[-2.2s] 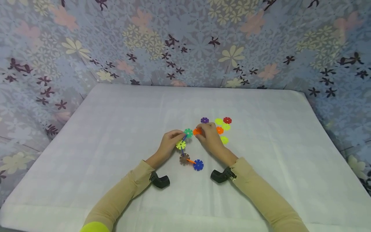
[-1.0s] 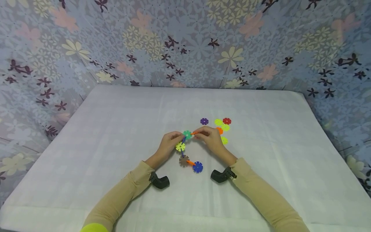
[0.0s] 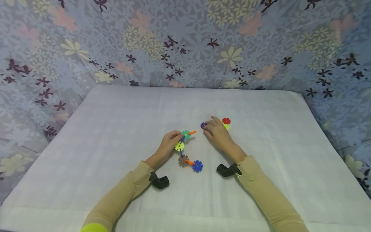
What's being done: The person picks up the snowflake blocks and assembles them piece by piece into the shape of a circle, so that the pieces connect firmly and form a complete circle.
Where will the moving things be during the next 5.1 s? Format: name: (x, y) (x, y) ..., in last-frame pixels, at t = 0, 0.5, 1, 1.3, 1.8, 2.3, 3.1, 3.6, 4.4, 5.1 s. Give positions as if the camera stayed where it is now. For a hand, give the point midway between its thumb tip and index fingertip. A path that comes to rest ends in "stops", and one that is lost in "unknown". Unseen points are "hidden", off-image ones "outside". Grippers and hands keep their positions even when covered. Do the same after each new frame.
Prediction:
orange snowflake block: (193, 133) (193, 133) (194, 134) (193, 133) (193, 133) (193, 133) (193, 134) (192, 134) (186, 140) (184, 138)
purple snowflake block: (203, 125) (205, 129) (204, 127) (201, 130) (200, 130) (201, 129) (199, 132) (198, 132) (191, 135) (187, 133)
right hand: (208, 130) (209, 129) (208, 126) (206, 128) (204, 129) (206, 128) (204, 131) (203, 132) (197, 134) (220, 131)

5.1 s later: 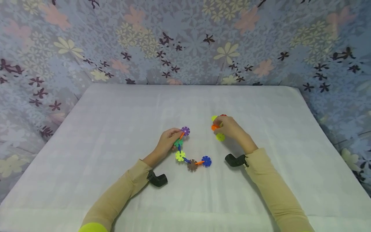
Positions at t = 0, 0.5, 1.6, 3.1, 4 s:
neon yellow snowflake block: (220, 137) (221, 137) (194, 133) (192, 131) (192, 131)
orange snowflake block: (215, 128) (215, 128) hidden (201, 129) (200, 130)
right hand: (217, 127) (222, 136) (200, 134) (206, 126) (206, 127)

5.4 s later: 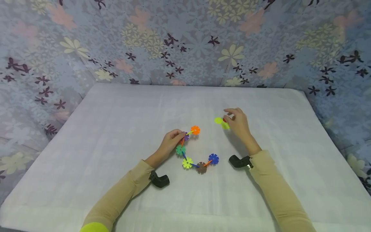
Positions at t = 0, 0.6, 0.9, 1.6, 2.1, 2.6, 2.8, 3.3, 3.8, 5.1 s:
multicolored snowflake block chain: (187, 163) (188, 163) (189, 163) (192, 169) (192, 170) (192, 170) (192, 172) (187, 174) (185, 175) (184, 176)
orange snowflake block: (183, 142) (183, 142) (184, 142) (182, 150) (180, 151) (180, 152) (180, 153) (178, 154) stops
purple snowflake block: (185, 137) (186, 137) (186, 137) (183, 144) (181, 145) (181, 146) (181, 148) (180, 148) stops
neon yellow snowflake block: (190, 133) (190, 133) (190, 133) (186, 138) (184, 138) (185, 140) (186, 140) (185, 142) stops
orange snowflake block: (195, 130) (196, 130) (195, 130) (191, 134) (189, 134) (190, 135) (191, 137) stops
red snowflake block: (226, 119) (227, 117) (205, 128) (198, 133) (198, 133) (199, 131) (198, 133) (197, 135) (196, 136) hidden
right hand: (229, 115) (231, 116) (213, 127) (205, 134) (204, 134) (204, 131) (203, 132) (202, 133) (201, 134) unknown

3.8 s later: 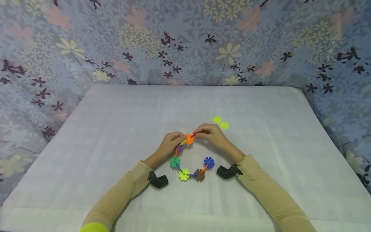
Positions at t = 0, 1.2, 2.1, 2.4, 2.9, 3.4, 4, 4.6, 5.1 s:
multicolored snowflake block chain: (184, 175) (183, 176) (183, 175) (185, 173) (185, 174) (186, 174) (185, 175) (185, 175) (191, 168)
orange snowflake block: (190, 139) (188, 139) (187, 137) (187, 136) (188, 136) (188, 136) (188, 136) (188, 137) (184, 132)
red snowflake block: (194, 135) hidden (195, 135) (195, 134) (196, 134) (196, 134) (196, 134) (195, 136) (190, 129)
left hand: (191, 138) (190, 137) (189, 136) (189, 135) (190, 135) (190, 135) (190, 135) (190, 136) (186, 132)

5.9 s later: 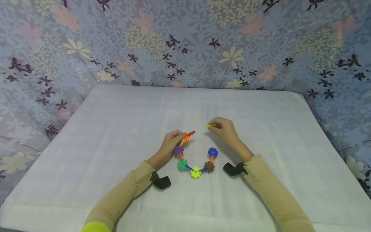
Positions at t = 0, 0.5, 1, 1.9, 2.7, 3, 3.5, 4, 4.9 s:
neon yellow snowflake block: (210, 126) (199, 135) (200, 133) (200, 133) (200, 135) (199, 136) (198, 137) (195, 131) (192, 132)
right hand: (213, 127) (206, 135) (207, 134) (208, 132) (206, 133) (205, 134) (204, 135) (227, 126) (223, 127)

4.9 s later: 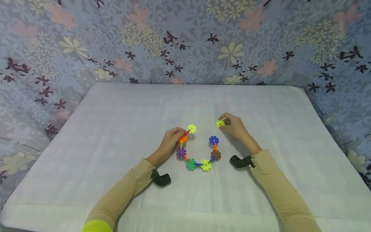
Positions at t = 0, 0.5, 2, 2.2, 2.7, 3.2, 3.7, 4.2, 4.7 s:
neon yellow snowflake block: (220, 124) (200, 132) (198, 132) stops
right hand: (223, 123) (205, 133) (202, 132) (209, 136) (212, 134) (210, 132) stops

